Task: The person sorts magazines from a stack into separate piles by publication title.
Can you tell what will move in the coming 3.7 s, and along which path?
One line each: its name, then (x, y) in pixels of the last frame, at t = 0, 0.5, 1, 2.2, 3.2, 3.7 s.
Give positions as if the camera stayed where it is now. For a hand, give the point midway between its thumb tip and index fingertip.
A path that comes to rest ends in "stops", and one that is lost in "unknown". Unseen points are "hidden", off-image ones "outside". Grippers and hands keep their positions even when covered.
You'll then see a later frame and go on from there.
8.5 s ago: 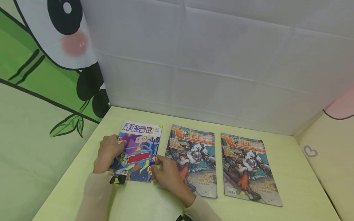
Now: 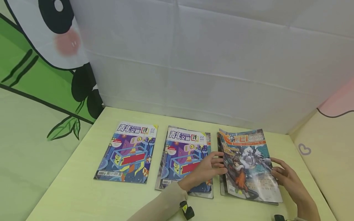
left hand: (220, 161) (219, 163) (220, 165) (199, 155) (164, 136) (165, 139)
right hand: (263, 163) (262, 166) (264, 167) (261, 159) (226, 148) (216, 152)

